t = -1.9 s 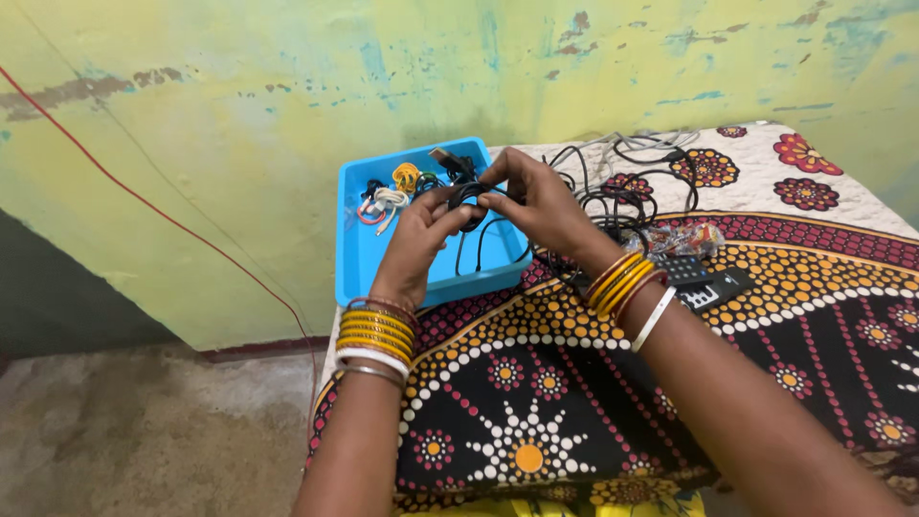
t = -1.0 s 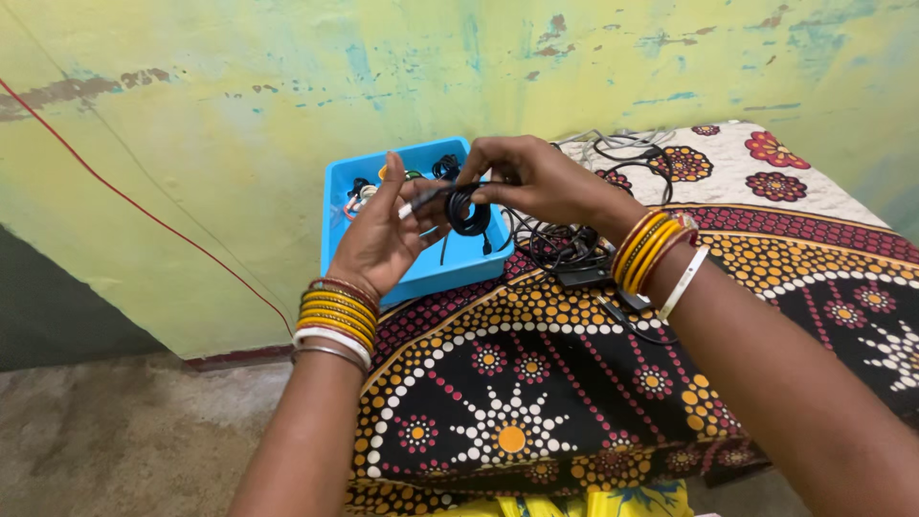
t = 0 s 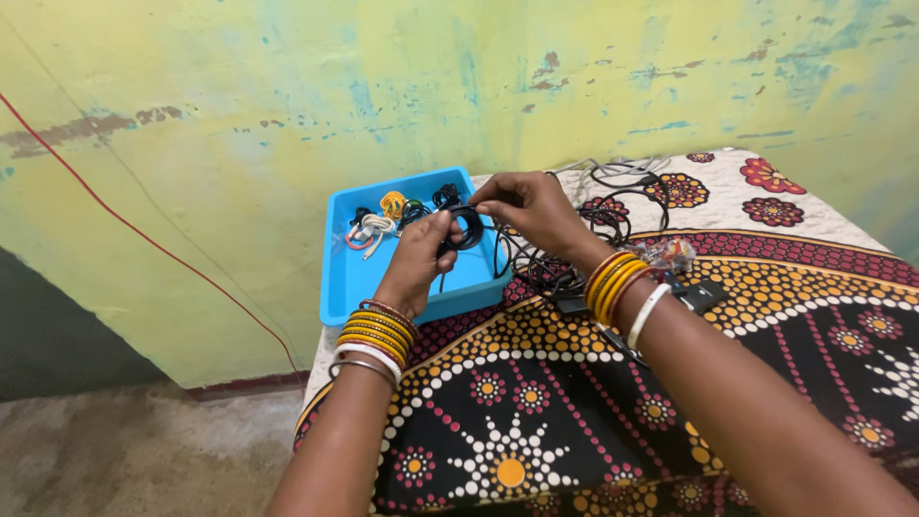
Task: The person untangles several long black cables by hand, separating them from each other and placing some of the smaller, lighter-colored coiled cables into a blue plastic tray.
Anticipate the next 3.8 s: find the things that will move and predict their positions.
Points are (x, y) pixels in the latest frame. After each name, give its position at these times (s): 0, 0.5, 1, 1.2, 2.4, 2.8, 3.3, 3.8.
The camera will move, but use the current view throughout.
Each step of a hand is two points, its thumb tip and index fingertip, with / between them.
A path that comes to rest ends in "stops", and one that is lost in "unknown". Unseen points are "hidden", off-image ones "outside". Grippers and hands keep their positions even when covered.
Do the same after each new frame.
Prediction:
coiled black USB cable: (461, 227) (422, 210) (400, 199) (434, 218) (370, 232) (374, 228) (433, 246) (421, 236)
left hand: (448, 214)/(459, 237) (409, 196)/(417, 213) (380, 184)/(392, 201) (417, 198)/(425, 218) (361, 224)/(373, 220) (376, 226)/(381, 219) (427, 239)/(436, 247) (397, 224)/(414, 232)
right hand: (482, 209)/(476, 203) (435, 192)/(437, 191) (426, 168)/(424, 163) (432, 189)/(428, 187) (432, 235)/(435, 232) (424, 259)/(422, 254) (442, 223)/(429, 209) (437, 221)/(432, 224)

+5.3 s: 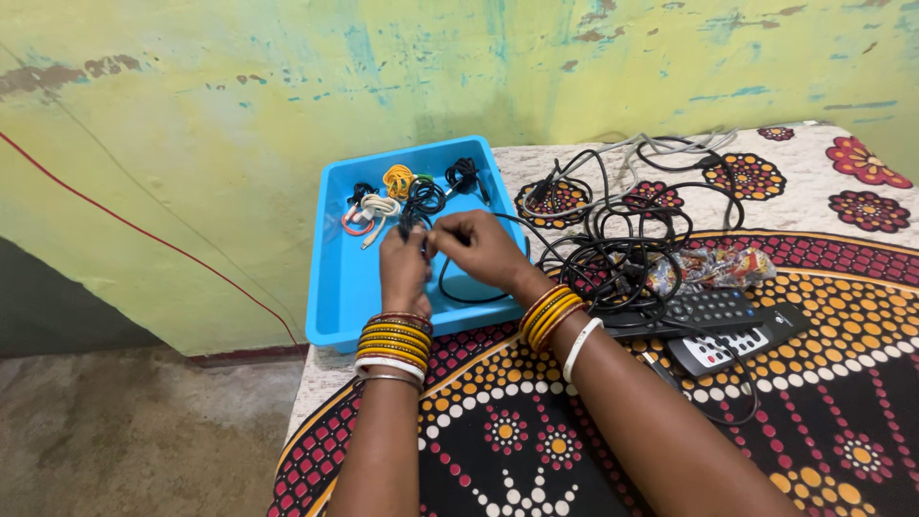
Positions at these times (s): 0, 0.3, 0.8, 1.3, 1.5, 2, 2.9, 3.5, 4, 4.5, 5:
coiled black USB cable: (418, 234) (451, 240) (450, 239) (417, 228) (421, 230) (434, 236) (443, 238) (436, 233) (438, 231) (447, 240) (445, 239)
left hand: (411, 223)/(421, 228) (434, 226)/(454, 235) (430, 217)/(445, 236) (404, 220)/(425, 235) (405, 223)/(424, 239) (425, 225)/(434, 241) (435, 226)/(445, 237) (428, 221)/(439, 230) (427, 224)/(438, 230) (437, 229)/(447, 232) (440, 228)/(449, 236)
right hand: (435, 238)/(434, 251) (456, 199)/(452, 211) (450, 201)/(450, 221) (450, 215)/(444, 216) (445, 226)/(444, 219) (457, 204)/(457, 204) (445, 228)/(446, 215) (444, 223)/(448, 212) (447, 218)/(450, 210) (445, 231)/(445, 217) (443, 226)/(442, 211)

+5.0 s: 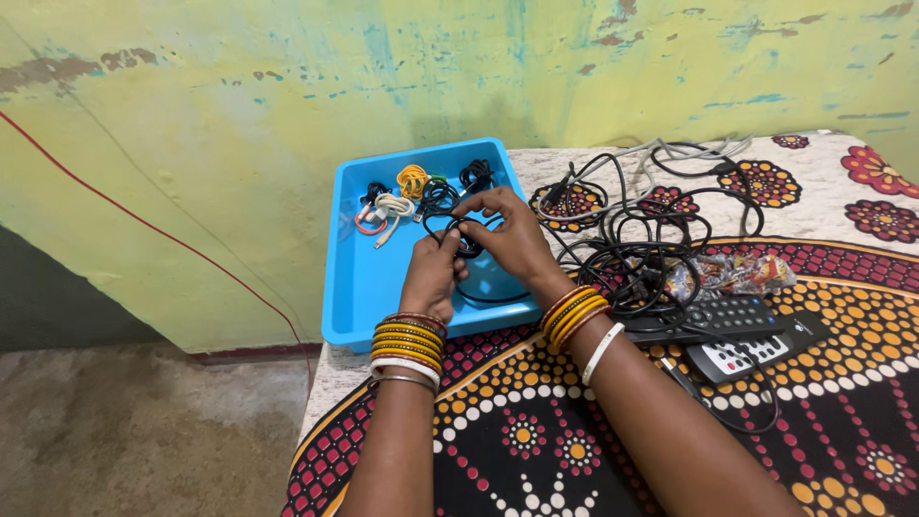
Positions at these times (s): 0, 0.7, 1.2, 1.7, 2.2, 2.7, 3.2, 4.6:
coiled black USB cable: (462, 240) (455, 234) (430, 227) (468, 235) (491, 251) (448, 241) (438, 238) (450, 238)
left hand: (457, 229)/(466, 237) (447, 223)/(460, 235) (428, 215)/(428, 221) (468, 225)/(468, 230) (477, 225)/(483, 245) (444, 226)/(442, 236) (434, 224)/(431, 228) (451, 237)/(447, 227)
right hand: (462, 227)/(461, 212) (461, 226)/(467, 217) (467, 222)/(463, 236) (479, 202)/(470, 212) (536, 186)/(531, 186) (480, 197)/(469, 186) (451, 240)/(457, 230) (463, 223)/(458, 213)

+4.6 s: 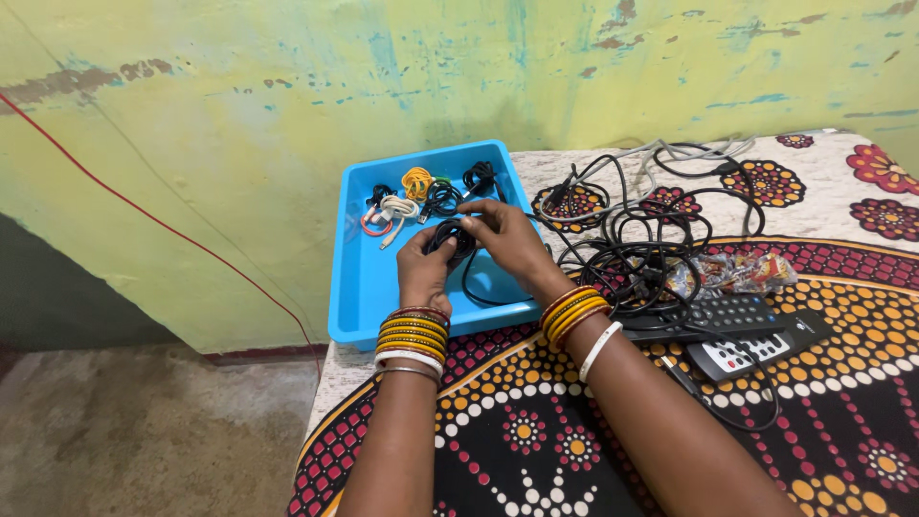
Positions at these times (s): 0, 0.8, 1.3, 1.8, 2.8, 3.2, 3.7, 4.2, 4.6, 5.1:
coiled black USB cable: (452, 238) (449, 237) (473, 236) (483, 237) (473, 255) (455, 250) (456, 247) (461, 239) stops
left hand: (454, 238)/(449, 227) (458, 227)/(450, 220) (489, 241)/(477, 226) (495, 243)/(486, 233) (457, 224)/(471, 224) (429, 223)/(439, 217) (438, 221)/(448, 219) (451, 229)/(444, 225) (440, 229)/(434, 224) (447, 226)/(440, 223)
right hand: (464, 224)/(459, 214) (472, 211)/(470, 204) (486, 206)/(480, 216) (491, 201)/(483, 213) (462, 220)/(466, 215) (455, 221)/(445, 225) (446, 226)/(469, 248) (462, 211)/(458, 236) (446, 248)/(454, 234) (459, 236)/(455, 224)

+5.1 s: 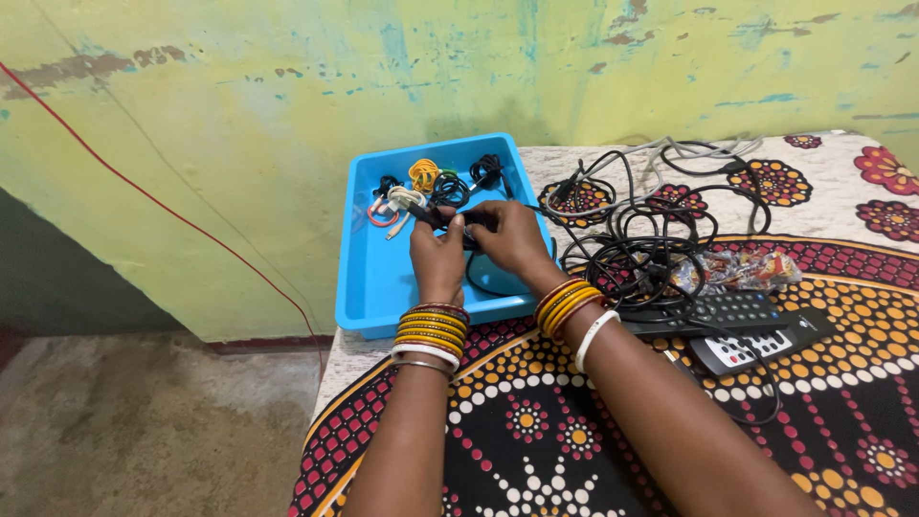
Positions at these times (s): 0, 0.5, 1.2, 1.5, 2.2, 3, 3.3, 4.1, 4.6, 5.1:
coiled black USB cable: (470, 228) (471, 225) (449, 230) (459, 238) (459, 227) (443, 203) (438, 208) (453, 209) (465, 196) (451, 202)
left hand: (460, 217)/(454, 215) (467, 224)/(449, 210) (448, 228)/(433, 216) (450, 232)/(438, 222) (446, 219)/(443, 218) (460, 218)/(455, 211) (460, 222)/(449, 200) (479, 249)/(474, 221) (481, 257)/(479, 219) (479, 245)/(475, 210)
right hand: (472, 228)/(468, 216) (468, 223)/(466, 207) (458, 228)/(451, 200) (455, 259)/(443, 210) (463, 248)/(456, 202) (477, 220)/(456, 193) (485, 227)/(456, 202) (494, 230)/(487, 210) (492, 221)/(494, 208) (488, 207)/(484, 186)

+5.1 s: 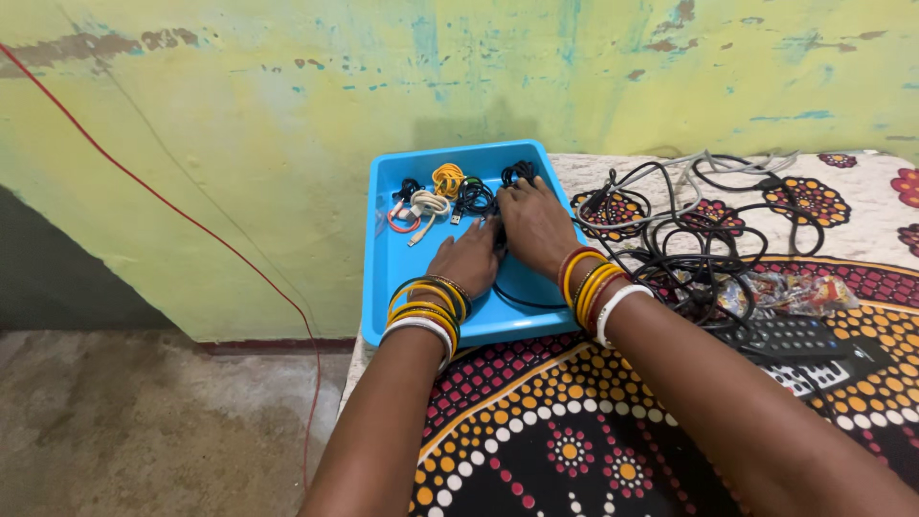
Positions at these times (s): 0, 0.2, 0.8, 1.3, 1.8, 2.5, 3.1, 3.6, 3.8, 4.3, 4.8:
coiled black USB cable: (498, 213) (506, 215) (549, 232) stops
long loose black cable: (517, 302) (517, 302) (551, 271) (578, 198) (676, 213) (593, 246) (597, 258) (608, 256) (617, 284) (608, 230) (626, 228)
left hand: (497, 255)/(492, 219) (495, 222)/(482, 194) (528, 276)/(518, 267) (542, 152)/(571, 165) (601, 194)/(600, 205) (546, 181)/(570, 183) (546, 192)/(565, 199) (582, 224)/(585, 226) (601, 266)/(595, 284) (561, 238)/(563, 253) (565, 150)/(551, 191)
right hand: (509, 216)/(505, 194) (521, 220)/(507, 195) (575, 234)/(570, 227) (602, 269)/(604, 266) (652, 246)/(638, 266) (631, 293)/(630, 266) (652, 251)/(649, 268) (635, 355)/(625, 324) (647, 290)/(641, 274) (673, 261)/(679, 250) (638, 264)/(643, 243)

